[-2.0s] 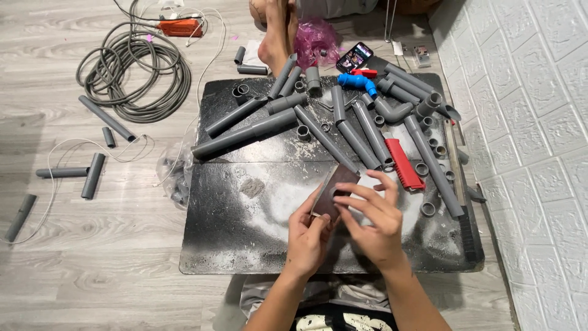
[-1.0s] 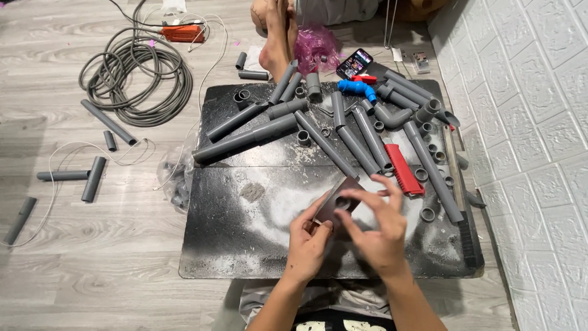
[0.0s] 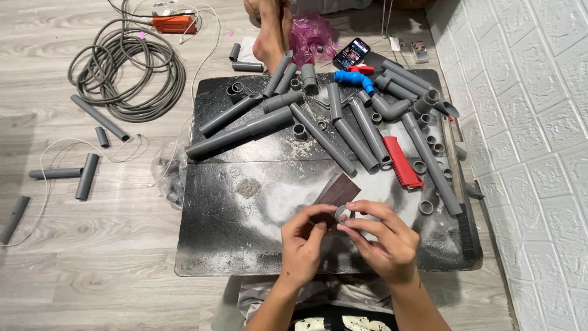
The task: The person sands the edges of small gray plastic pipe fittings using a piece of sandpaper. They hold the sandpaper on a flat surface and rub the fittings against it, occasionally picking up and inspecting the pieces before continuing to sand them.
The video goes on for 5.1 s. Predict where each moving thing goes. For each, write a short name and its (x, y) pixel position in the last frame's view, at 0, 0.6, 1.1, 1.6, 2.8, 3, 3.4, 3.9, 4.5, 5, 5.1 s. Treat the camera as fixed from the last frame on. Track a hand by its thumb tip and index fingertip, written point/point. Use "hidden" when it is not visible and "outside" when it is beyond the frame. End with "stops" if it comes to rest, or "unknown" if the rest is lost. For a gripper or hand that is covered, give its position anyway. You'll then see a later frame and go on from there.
folded brown sandpaper: (334, 197) (335, 206) (328, 201) (333, 199) (338, 194) (332, 195) (338, 200) (340, 199) (331, 204) (352, 218) (356, 221)
short gray plastic pipe ring: (345, 214) (344, 229) (348, 228) (339, 212) (332, 206) (334, 206) (337, 201) (332, 206) (355, 191) (369, 240) (375, 251)
left hand: (324, 222)/(335, 210) (337, 234)/(340, 231) (322, 225)/(331, 226) (326, 220)/(316, 183) (329, 221)/(327, 186) (325, 219)/(322, 189) (329, 224)/(334, 196) (328, 224)/(331, 198) (324, 224)/(324, 196) (332, 224)/(345, 196) (336, 228)/(349, 198)
right hand: (341, 227)/(348, 221) (345, 244)/(365, 242) (347, 242)/(356, 220) (338, 223)/(347, 217) (329, 215)/(331, 204) (331, 216)/(333, 205) (331, 209)/(344, 191) (328, 214)/(339, 196) (349, 201)/(367, 182) (358, 253)/(387, 235) (361, 261)/(394, 246)

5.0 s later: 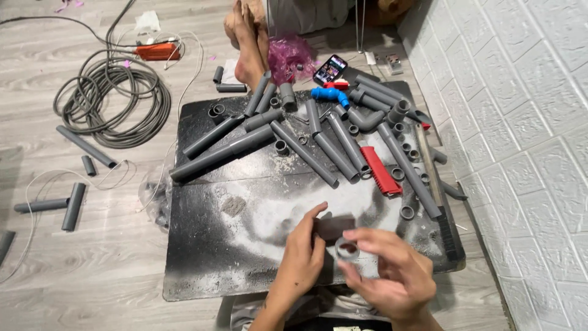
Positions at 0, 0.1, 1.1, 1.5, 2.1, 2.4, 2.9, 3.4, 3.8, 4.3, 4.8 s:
folded brown sandpaper: (334, 228) (339, 230) (335, 228) (335, 228) (337, 233) (336, 242) (336, 261) (342, 263) (342, 267) (352, 266) (338, 264)
short gray plastic pipe ring: (346, 248) (351, 259) (349, 278) (327, 264) (300, 243) (302, 241) (310, 248) (315, 251) (313, 247) stops
left hand: (316, 236)/(327, 207) (320, 239)/(331, 209) (337, 279)/(336, 267) (316, 272)/(324, 260) (301, 254)/(302, 240) (302, 248)/(304, 231) (309, 252)/(313, 241) (316, 255)/(319, 242) (314, 258)/(313, 238) (310, 256)/(304, 239) (308, 257)/(303, 243)
right hand: (337, 262)/(361, 242) (340, 270)/(367, 252) (352, 295)/(345, 286) (361, 242)/(354, 221) (340, 242)/(345, 227) (346, 251)/(333, 240) (349, 262)/(322, 249) (360, 265)/(327, 249) (363, 269)/(327, 250) (373, 266)/(336, 248) (358, 272)/(326, 246)

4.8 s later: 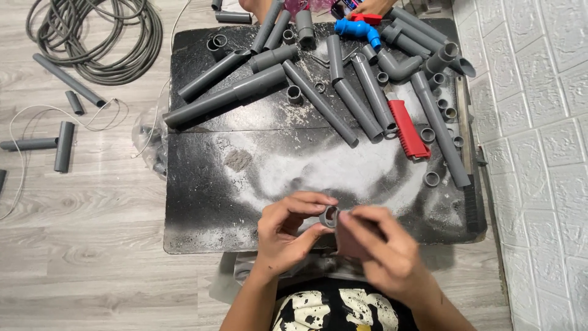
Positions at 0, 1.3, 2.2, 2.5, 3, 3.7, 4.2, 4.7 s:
folded brown sandpaper: (356, 235) (374, 235) (371, 250) (374, 241) (370, 240) (368, 232) (368, 232) (378, 243)
left hand: (327, 228)/(322, 212) (338, 223)/(339, 209) (323, 229)/(324, 209) (323, 224)/(334, 212) (332, 211)/(342, 209) (334, 210)/(343, 208) (335, 211)/(345, 209) (330, 203)/(348, 219)
right hand: (376, 243)/(346, 215) (385, 229)/(358, 215) (372, 250)/(358, 226) (366, 258)/(358, 225) (367, 255)/(353, 225) (360, 235)/(352, 217) (363, 236)/(351, 219) (377, 254)/(364, 223)

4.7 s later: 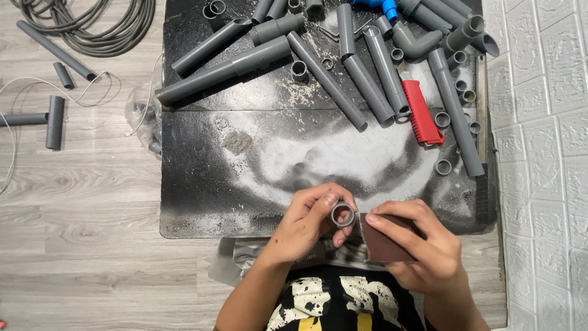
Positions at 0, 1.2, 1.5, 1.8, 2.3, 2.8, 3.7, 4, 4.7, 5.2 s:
folded brown sandpaper: (388, 239) (357, 187) (357, 179) (357, 179) (353, 184) (351, 179) (348, 181) stops
short gray plastic pipe ring: (343, 215) (339, 196) (359, 199) (364, 195) (359, 192) (352, 188) (353, 185) (351, 177) (351, 190) (347, 176)
left hand: (336, 194)/(354, 211) (328, 185)/(338, 184) (366, 208)/(350, 189) (362, 194)/(354, 191) (369, 207)/(346, 183) (350, 204)/(342, 168) (351, 205)/(335, 164) stops
right hand: (386, 250)/(372, 216) (367, 189)/(379, 156) (365, 209)/(363, 199) (362, 203)/(368, 194) (366, 204)/(365, 188) (356, 194)/(352, 186) (355, 193)/(352, 173) (352, 186)/(347, 163) (360, 198)/(350, 191) (349, 184)/(342, 163)

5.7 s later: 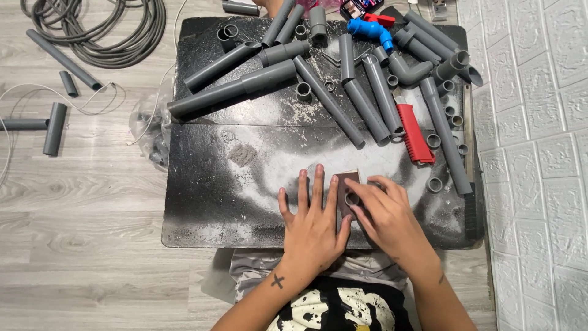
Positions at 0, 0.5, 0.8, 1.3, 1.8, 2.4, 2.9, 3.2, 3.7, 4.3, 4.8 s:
folded brown sandpaper: (346, 194) (347, 193) (346, 195) (344, 197) (347, 192) (346, 194) (347, 198) (345, 196) (347, 196) (351, 193) (372, 191)
short gray plastic pipe ring: (352, 200) (352, 201) (343, 186) (342, 184) (348, 204) (344, 190) (347, 186) (345, 190) (356, 184) (389, 194) (400, 196)
left hand: (350, 218)/(335, 180) (351, 214)/(336, 174) (351, 215)/(334, 176) (348, 218)/(334, 179) (349, 218)/(335, 178) (349, 218)/(334, 179) (350, 218)/(335, 179) (349, 217)/(334, 177) (348, 217)/(334, 178) (354, 209)/(332, 191) (361, 204)/(366, 175)
right hand: (353, 207)/(347, 182) (354, 210)/(346, 185) (354, 201)/(340, 178) (345, 191)/(339, 180) (351, 209)/(342, 197) (345, 198)/(339, 184) (346, 194)/(344, 167) (343, 198)/(337, 172) (356, 192)/(352, 167) (385, 200)/(379, 187) (399, 208)/(404, 181)

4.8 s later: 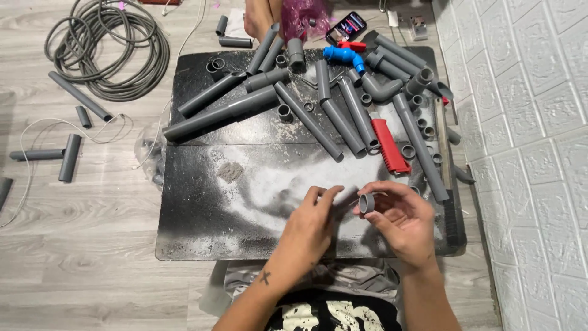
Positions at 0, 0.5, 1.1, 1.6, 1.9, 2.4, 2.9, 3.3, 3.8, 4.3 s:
folded brown sandpaper: (344, 200) (329, 159) (308, 167) (348, 206) (329, 200) stops
short gray plastic pipe ring: (367, 203) (348, 159) (321, 147) (401, 230) (429, 220) (405, 222) (375, 225) (362, 243) (347, 242) (341, 245)
short gray plastic pipe ring: (414, 190) (414, 190) (414, 190) (414, 190) (414, 190) (405, 211) (357, 222) (340, 239) (327, 240) (322, 244)
left hand: (338, 214)/(340, 186) (321, 185)/(331, 157) (307, 202)/(304, 155) (336, 213)/(346, 184) (380, 199)/(388, 191) (402, 218)/(396, 211) (353, 228)/(358, 215) (332, 240)/(337, 231) (325, 237)/(332, 231) (326, 245)/(329, 234)
right hand: (366, 215)/(369, 189) (344, 171)/(359, 149) (320, 155)/(325, 134) (409, 234)/(396, 222) (427, 226)/(428, 213) (421, 219)/(422, 208) (365, 229)/(375, 210) (348, 247)/(363, 224) (350, 247)/(349, 235) (344, 245)/(342, 240)

